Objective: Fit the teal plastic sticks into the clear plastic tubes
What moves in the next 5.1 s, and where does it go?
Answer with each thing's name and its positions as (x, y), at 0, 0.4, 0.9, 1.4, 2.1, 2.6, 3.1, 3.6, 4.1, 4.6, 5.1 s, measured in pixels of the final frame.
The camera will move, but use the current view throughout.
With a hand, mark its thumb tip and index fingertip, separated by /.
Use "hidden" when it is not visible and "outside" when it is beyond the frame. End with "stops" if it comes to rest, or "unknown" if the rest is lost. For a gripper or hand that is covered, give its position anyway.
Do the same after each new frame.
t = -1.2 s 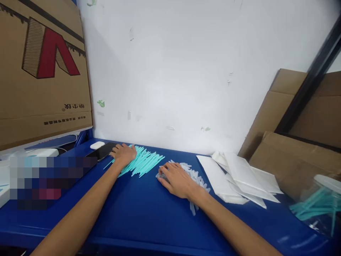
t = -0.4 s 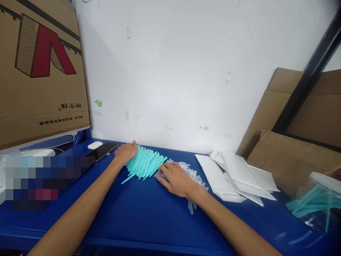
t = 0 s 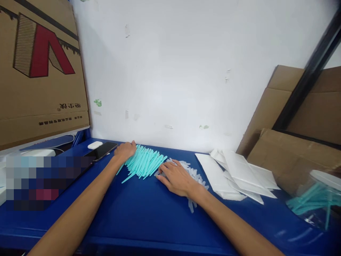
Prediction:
right hand: (159, 177)/(160, 176) (133, 206)/(127, 187) (122, 201)/(124, 183) (157, 157)/(164, 166) (160, 160)/(163, 166) (161, 159)/(168, 170) (159, 162)/(159, 168) (159, 161)/(163, 169) (178, 145)/(178, 150) (191, 147)/(191, 147) (198, 152)/(191, 146)

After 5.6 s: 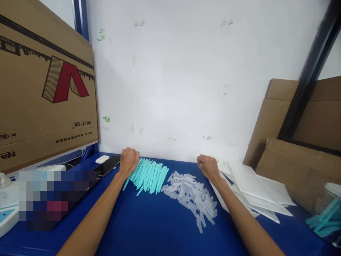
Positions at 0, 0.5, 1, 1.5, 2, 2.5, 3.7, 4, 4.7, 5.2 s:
left hand: (137, 153)/(138, 159) (137, 151)/(137, 158) (138, 151)/(138, 159) (138, 151)/(137, 159) (139, 151)/(138, 159) (139, 151)/(138, 159) (134, 155)/(125, 151) (132, 155)/(122, 153) (133, 156)/(122, 154) (134, 155)/(125, 152)

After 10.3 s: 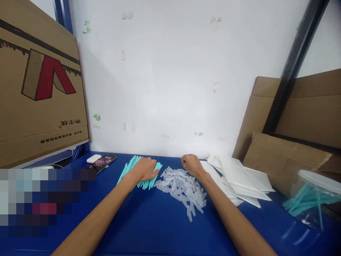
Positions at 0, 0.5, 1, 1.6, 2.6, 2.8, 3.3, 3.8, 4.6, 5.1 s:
clear plastic tube: hidden hidden (168, 169) (173, 159) (180, 158) (181, 157) (180, 157) (184, 155) (183, 155) (180, 156)
left hand: (158, 170)/(152, 172) (154, 171)/(151, 172) (153, 171)/(149, 171) (159, 160)/(160, 160) (159, 161)/(161, 162) (159, 162)/(161, 162) (159, 162)/(162, 162) (161, 162)/(162, 162) stops
right hand: (188, 163)/(184, 167) (187, 164)/(183, 168) (168, 170)/(171, 169) (172, 161)/(173, 160) (179, 153)/(179, 157) (181, 153)/(180, 155) (181, 153)/(180, 155) (184, 150)/(181, 153) (182, 150)/(179, 155) (180, 152)/(180, 155)

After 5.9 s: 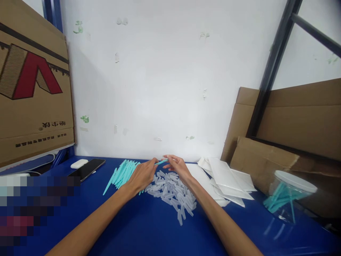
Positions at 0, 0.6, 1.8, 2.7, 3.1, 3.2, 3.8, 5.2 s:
clear plastic tube: (165, 161) (166, 160) (162, 163) (164, 163) (164, 162) (163, 162) (164, 164) (159, 157)
left hand: (158, 165)/(158, 164) (154, 169)/(165, 158) (160, 166)/(158, 165) (159, 167)/(161, 162) (160, 165)/(160, 163) (160, 166)/(161, 164) (161, 167)/(162, 165) (156, 160)/(157, 158)
right hand: (168, 156)/(164, 157) (168, 158)/(167, 161) (166, 159)/(160, 162) (166, 159)/(158, 162) (174, 157)/(172, 161) (185, 162)/(185, 162) (194, 171)/(192, 169) (185, 161)/(185, 162)

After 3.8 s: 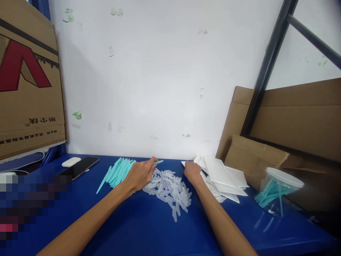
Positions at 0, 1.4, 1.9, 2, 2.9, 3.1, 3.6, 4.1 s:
teal plastic stick: (156, 163) (151, 156) (148, 157) (149, 157) (150, 158) (154, 158) (175, 165) (173, 163)
clear plastic tube: (160, 161) (155, 154) (152, 155) (152, 155) (148, 153) (150, 155) (173, 163) hidden
left hand: (156, 165)/(157, 163) (151, 158)/(152, 156) (149, 158)/(149, 157) (150, 158)/(149, 157) (152, 155)/(148, 155) (152, 158)/(151, 157) (143, 173)/(140, 173) (141, 170)/(140, 173)
right hand: (189, 169)/(187, 167) (181, 159)/(180, 160) (180, 160)/(180, 161) (179, 161)/(178, 161) (153, 165)/(152, 161) (158, 162)/(158, 162) (179, 167)/(179, 167) (170, 171)/(170, 171)

